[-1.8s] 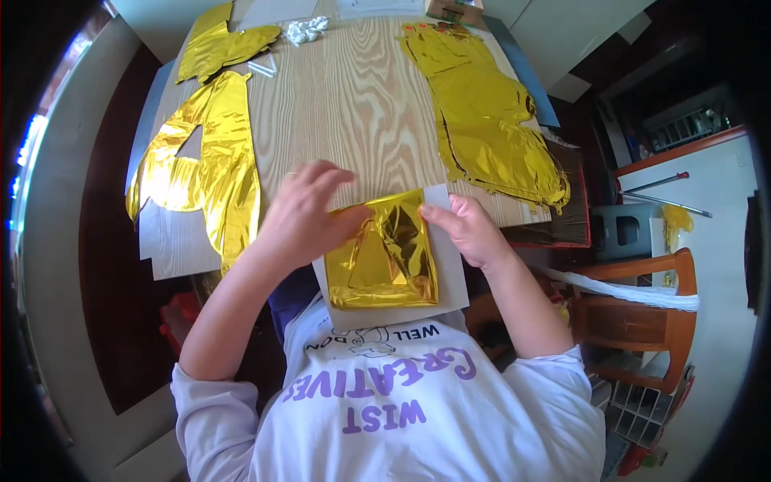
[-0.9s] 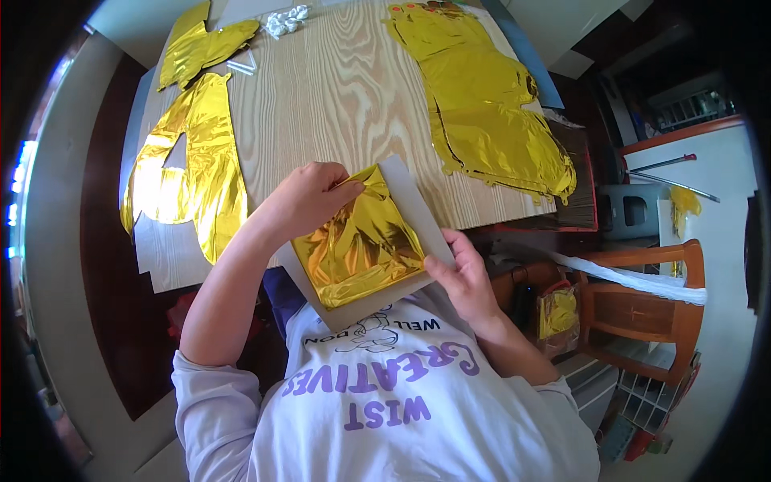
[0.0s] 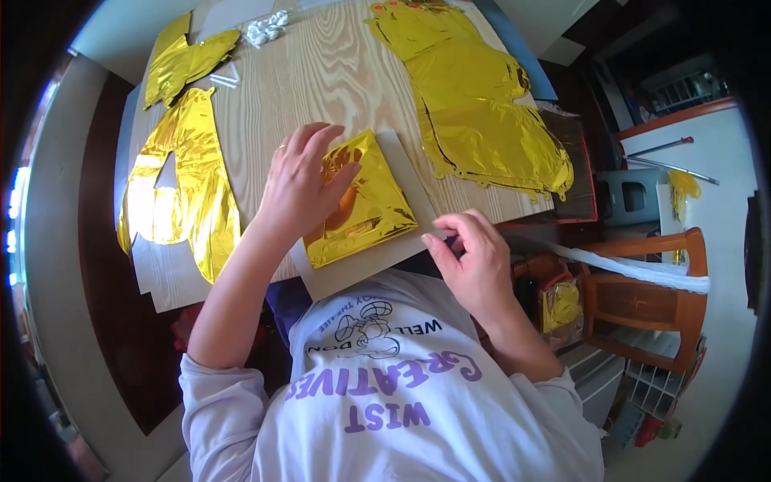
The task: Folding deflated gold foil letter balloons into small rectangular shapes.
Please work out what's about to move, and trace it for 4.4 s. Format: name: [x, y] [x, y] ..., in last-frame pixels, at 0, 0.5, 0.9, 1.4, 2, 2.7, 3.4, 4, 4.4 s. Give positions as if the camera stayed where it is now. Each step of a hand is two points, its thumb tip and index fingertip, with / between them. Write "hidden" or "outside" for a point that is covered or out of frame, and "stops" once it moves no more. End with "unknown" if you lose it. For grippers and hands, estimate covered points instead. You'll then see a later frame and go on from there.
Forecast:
folded gold foil letter balloons: [359, 202] [349, 197] [343, 193] [334, 186] [343, 204] [352, 226] [352, 230] [352, 249] [347, 234]
white cardboard backing sheet: [405, 181] [406, 171] [401, 165] [392, 149] [392, 149] [411, 186] [404, 193] stops
left hand: [351, 171]/[337, 131] [328, 266]/[318, 222] [318, 257]/[300, 213] [299, 238]/[270, 192] [315, 242]/[283, 183] [329, 276]/[312, 236] [344, 246]/[336, 206] [371, 237]/[380, 208] [364, 184]/[372, 158]
right hand: [428, 234]/[442, 216] [407, 238]/[410, 223] [400, 229]/[406, 215] [375, 214]/[368, 199] [378, 209]/[375, 204] [422, 251]/[438, 265] [398, 257]/[394, 257] [400, 254]/[394, 263] [395, 258]/[390, 265]

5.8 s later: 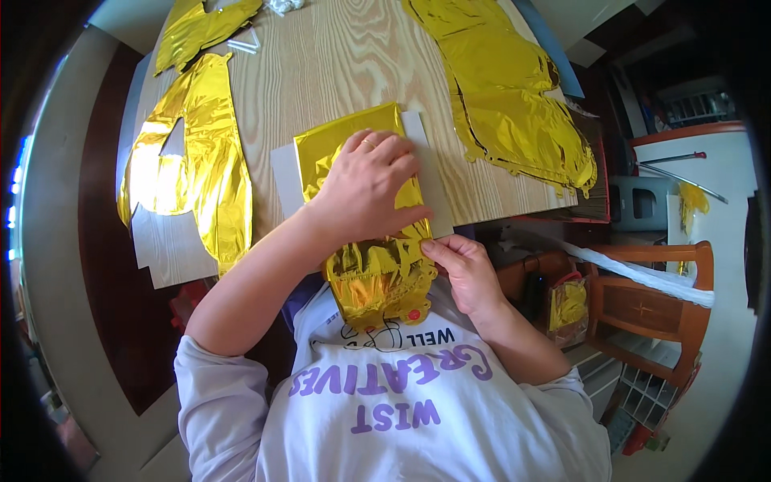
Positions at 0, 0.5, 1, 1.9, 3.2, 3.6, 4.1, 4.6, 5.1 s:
folded gold foil letter balloons: [371, 241] [370, 209] [380, 209] [379, 214] [388, 212] [394, 211] [390, 207] [314, 65] [373, 132]
white cardboard backing sheet: [431, 175] [430, 179] [437, 169] [442, 174] [450, 162] [459, 169] [461, 160] outside [454, 144]
left hand: [417, 205]/[415, 164] [388, 105]/[376, 81] [379, 166]/[374, 128] [354, 255]/[351, 216] [330, 229]/[345, 199] [330, 258]/[346, 225] [318, 217]/[330, 191] [184, 102]/[201, 55] [321, 205]/[333, 174]
right hand: [424, 243]/[419, 249] [425, 239]/[419, 246] [438, 233]/[433, 242] [451, 228]/[432, 232] [452, 210]/[447, 218] [457, 227]/[454, 234] [470, 198]/[447, 204] [448, 70]/[424, 85] [451, 41]/[441, 45]

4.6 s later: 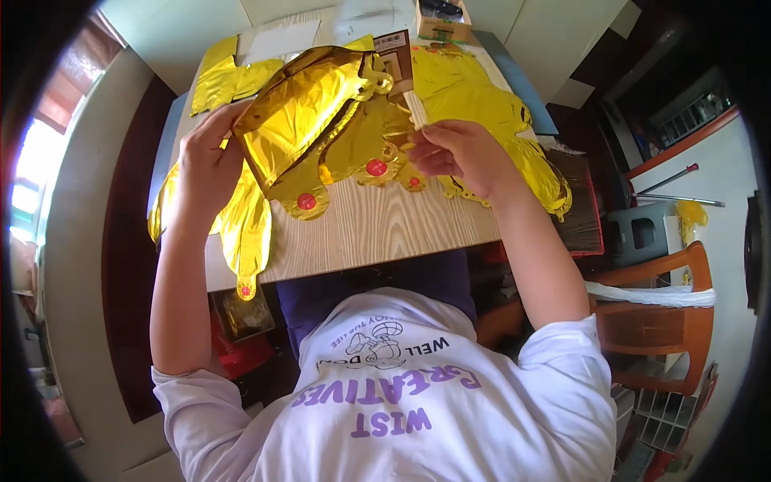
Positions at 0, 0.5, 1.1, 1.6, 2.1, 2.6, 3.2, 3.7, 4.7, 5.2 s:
folded gold foil letter balloons: [325, 120] [369, 172] [374, 196] [373, 200] [372, 192] [371, 190] [366, 196] [356, 149] [363, 162] [367, 166]
white cardboard backing sheet: [395, 66] [428, 175] [414, 180] [416, 185] [416, 186] [412, 184] [409, 190] [409, 182] [408, 166] [397, 177]
left hand: [231, 137]/[247, 104] [329, 230]/[338, 203] [351, 272]/[355, 244] [356, 277]/[355, 253] [350, 273]/[353, 253] [347, 272]/[352, 260] [345, 277]/[348, 269] [297, 186]/[300, 170] [335, 243]/[339, 228] [341, 168]/[333, 129]
right hand: [424, 122]/[408, 136] [432, 98]/[425, 103] [430, 254]/[424, 226] [435, 256]/[427, 226] [434, 257]/[429, 230] [436, 254]/[430, 235] [433, 253]/[424, 237] [444, 164]/[434, 146] [363, 283]/[344, 237] [374, 268]/[343, 241]

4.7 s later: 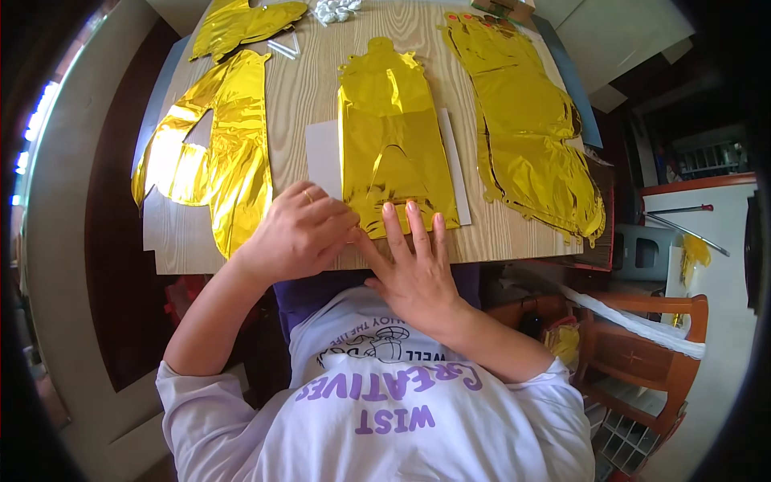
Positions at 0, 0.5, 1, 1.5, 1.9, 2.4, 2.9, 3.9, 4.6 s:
folded gold foil letter balloons: [392, 142] [393, 144] [388, 134] [370, 139] [373, 134] [373, 134] [373, 134] [373, 134] [383, 137]
white cardboard backing sheet: [455, 166] [433, 169] stops
left hand: [344, 236]/[351, 219] [360, 141]/[357, 93] [407, 207]/[390, 145] [434, 240]/[421, 178] [419, 237]/[415, 175] [408, 235]/[392, 168] [402, 233]/[397, 167] [396, 223]/[389, 155] [369, 160]/[370, 128]
right hand: [369, 280]/[356, 229] [384, 265]/[354, 233] [453, 188]/[443, 159] [442, 149]/[437, 118] [436, 164]/[438, 126] unknown

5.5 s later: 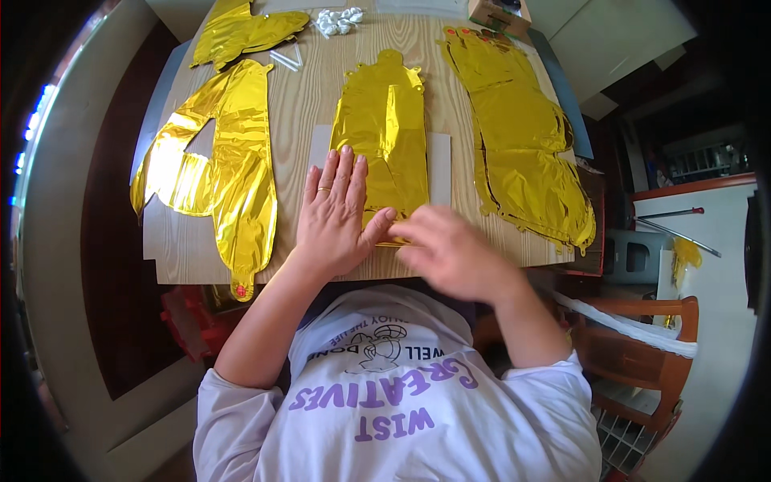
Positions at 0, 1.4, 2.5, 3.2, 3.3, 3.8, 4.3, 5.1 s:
right hand: [402, 249]/[400, 228] [420, 130]/[421, 137] [418, 119]/[426, 124] [423, 108]/[423, 111] [421, 106]/[422, 108] [421, 107]/[427, 111] [413, 184]/[420, 193] [419, 213]/[430, 220]

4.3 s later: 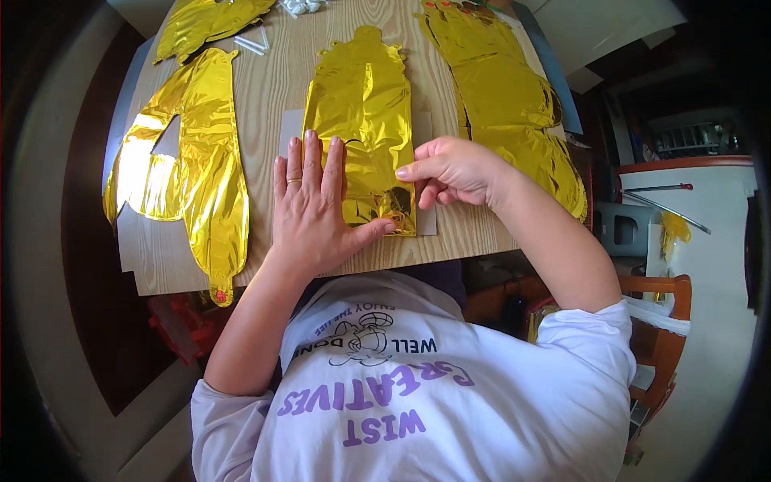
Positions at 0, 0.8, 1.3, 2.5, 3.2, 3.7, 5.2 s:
right hand: [394, 168]/[401, 176] [402, 198]/[414, 205] [403, 202]/[413, 209] [397, 108]/[406, 111] [411, 117]/[423, 120] [420, 248]/[417, 224] [375, 277]/[376, 228]

